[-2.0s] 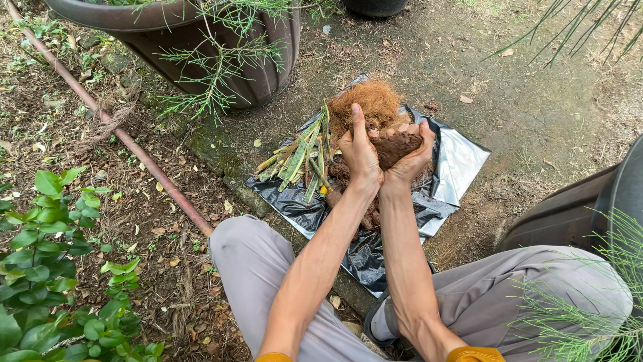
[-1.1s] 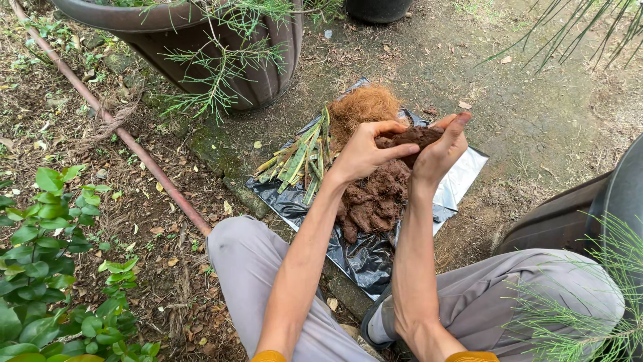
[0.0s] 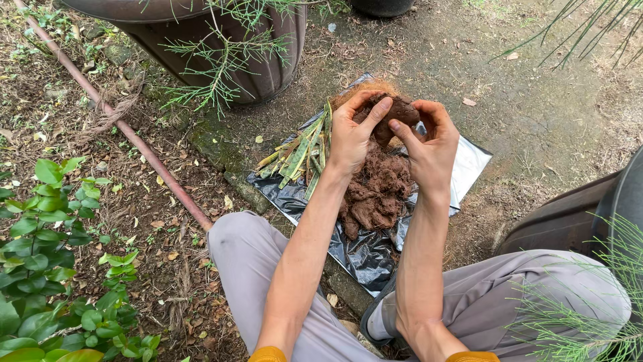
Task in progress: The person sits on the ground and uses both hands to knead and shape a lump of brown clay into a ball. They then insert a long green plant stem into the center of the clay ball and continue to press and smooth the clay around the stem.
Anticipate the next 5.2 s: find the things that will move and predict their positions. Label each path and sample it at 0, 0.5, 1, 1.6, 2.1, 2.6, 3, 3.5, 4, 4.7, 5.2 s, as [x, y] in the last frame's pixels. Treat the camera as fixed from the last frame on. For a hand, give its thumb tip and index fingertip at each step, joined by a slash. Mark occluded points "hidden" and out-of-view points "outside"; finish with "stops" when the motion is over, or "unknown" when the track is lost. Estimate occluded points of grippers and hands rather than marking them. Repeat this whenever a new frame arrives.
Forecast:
lump of brown clay: [392, 115] [396, 112] [401, 113] [401, 112] [395, 105] [388, 119] [383, 127] [384, 120] [365, 125] [359, 135] [358, 142]
left hand: [387, 103]/[387, 94] [381, 97]/[385, 90] [398, 138]/[390, 94] [402, 123]/[391, 87] [389, 111]/[379, 75] [386, 121]/[381, 73] [382, 115]/[376, 83] [378, 95]/[377, 114] [357, 99]/[361, 102] [354, 109]/[355, 118] [351, 112]/[349, 120]
right hand: [392, 123]/[409, 106] [402, 116]/[417, 102] [427, 111]/[432, 95] [405, 126]/[411, 107] [393, 114]/[411, 106] [404, 125]/[414, 101] [389, 142]/[400, 116] [382, 132]/[394, 111] [364, 142]/[376, 126] [363, 155]/[363, 129] [359, 161]/[361, 135]

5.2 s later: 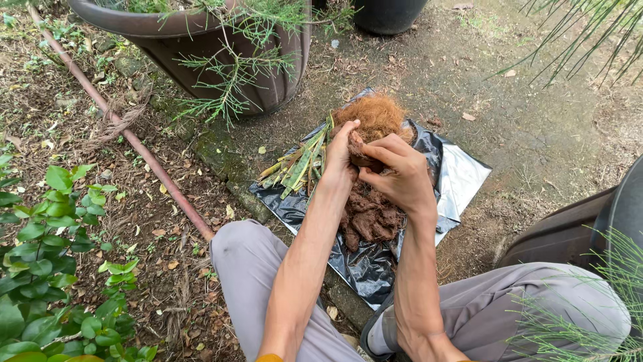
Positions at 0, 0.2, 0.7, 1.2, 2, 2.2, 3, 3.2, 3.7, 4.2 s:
lump of brown clay: [362, 151] [357, 149] [355, 145] [352, 143] [313, 138] [330, 121] [347, 125] [354, 130] [350, 136] [349, 125]
ragged piece of brown clay: hidden hidden hidden hidden [455, 150] [417, 137] hidden hidden hidden hidden
left hand: [354, 121]/[353, 130] [349, 117]/[344, 131] [342, 112]/[348, 124] [336, 116]/[346, 122] [292, 120]/[309, 130] [316, 97]/[322, 100] [315, 101]/[371, 101] [333, 100]/[358, 103] [323, 102]/[362, 101] [339, 107]/[348, 132]
right hand: [363, 170]/[365, 145] [362, 169]/[361, 148] [362, 163]/[369, 153] [363, 164]/[373, 155] [431, 158]/[464, 157] [409, 148]/[427, 131] [371, 164]/[376, 156] [370, 167]/[378, 171] [369, 158]/[375, 147] [385, 130]/[380, 117]

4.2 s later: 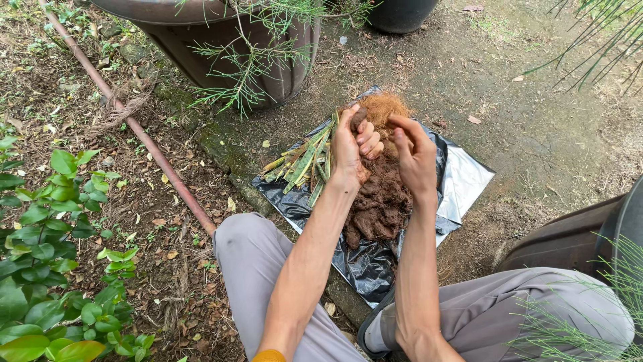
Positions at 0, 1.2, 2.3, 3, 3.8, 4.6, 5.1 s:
lump of brown clay: [359, 123] hidden [360, 132] [367, 146] [411, 152] [424, 156] [389, 142]
left hand: [350, 104]/[357, 129] [379, 103]/[386, 127] [361, 111]/[364, 106] [339, 104]/[358, 124] [385, 106]/[391, 107] [372, 99]/[381, 124] [360, 108]/[396, 111]
right hand: [396, 129]/[390, 115] [426, 126]/[408, 151] [437, 138]/[403, 126] [433, 149]/[400, 126] [446, 144]/[413, 127] [450, 124]/[425, 149] [426, 138]/[401, 111]

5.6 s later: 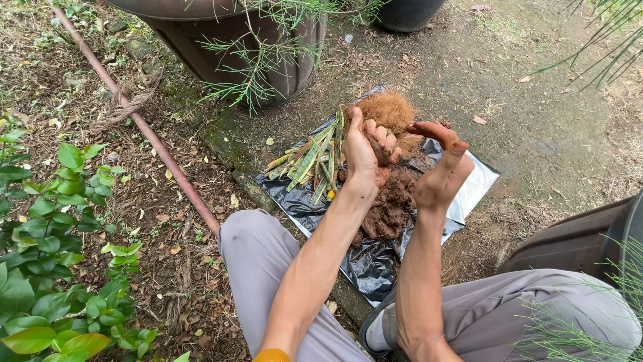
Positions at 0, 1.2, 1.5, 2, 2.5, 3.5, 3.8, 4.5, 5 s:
lump of brown clay: [380, 149] [449, 162] [449, 169] [403, 125] [388, 138] [421, 152] [417, 154] [415, 147] [415, 154]
left hand: [350, 111]/[366, 137] [391, 101]/[415, 136] [409, 113]/[428, 146] [376, 108]/[403, 113] [357, 114]/[384, 128] [416, 126]/[413, 128] [401, 131]/[399, 146] [394, 124]/[399, 122] [406, 137]/[404, 118]
right hand: [464, 146]/[417, 128] [523, 167]/[459, 154] [505, 151]/[463, 169] [451, 142]/[417, 119] [466, 137]/[424, 148] [459, 128]/[421, 146] [456, 133]/[416, 155] [449, 140]/[418, 135] [436, 133]/[413, 159]

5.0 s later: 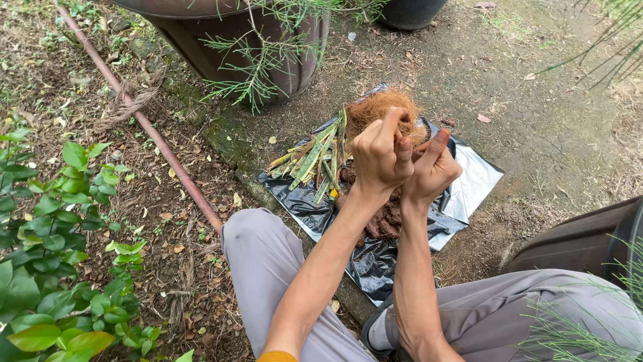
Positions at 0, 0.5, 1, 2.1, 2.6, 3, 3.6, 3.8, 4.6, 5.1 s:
lump of brown clay: [417, 153] [422, 139] [403, 145] [445, 162] [430, 163] [431, 159] [428, 158] [419, 156] [417, 148] [405, 145]
left hand: [408, 136]/[406, 117] [415, 113]/[408, 129] [378, 110]/[394, 136] [440, 145]/[429, 153] [412, 137]/[405, 160] [394, 127]/[410, 137] [400, 118]/[403, 156] [391, 118]/[396, 151] [388, 99]/[389, 143] [365, 96]/[379, 136]
right hand: [437, 132]/[415, 158] [484, 138]/[445, 131] [443, 133]/[413, 137] [489, 144]/[454, 172] [481, 152]/[436, 163] [483, 148]/[431, 163] [483, 149]/[434, 164] [453, 140]/[424, 138] [464, 131]/[433, 135] [447, 134]/[424, 138]

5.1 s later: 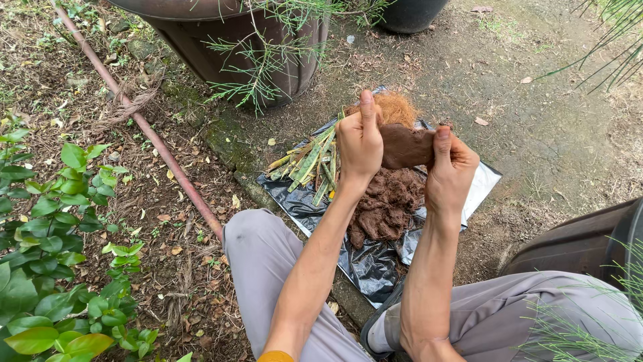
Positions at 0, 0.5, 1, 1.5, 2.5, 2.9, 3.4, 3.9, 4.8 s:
lump of brown clay: [406, 147] [412, 137] [409, 136] [424, 127] [440, 156] [419, 159] [436, 157] [434, 153] [436, 166]
left hand: [366, 98]/[379, 138] [379, 103]/[391, 116] [393, 105]/[391, 134] [393, 110]/[397, 123] [420, 120]/[422, 122] [410, 111]/[416, 127] [436, 128]/[430, 117] [432, 124]/[421, 127] [422, 127]/[415, 141]
right hand: [447, 136]/[425, 140] [439, 137]/[438, 133] [438, 136]/[432, 117] [452, 134]/[441, 128] [478, 143]/[439, 138] [452, 148]/[422, 168] [466, 129]/[435, 159] [464, 138]/[431, 153] [504, 141]/[460, 166]

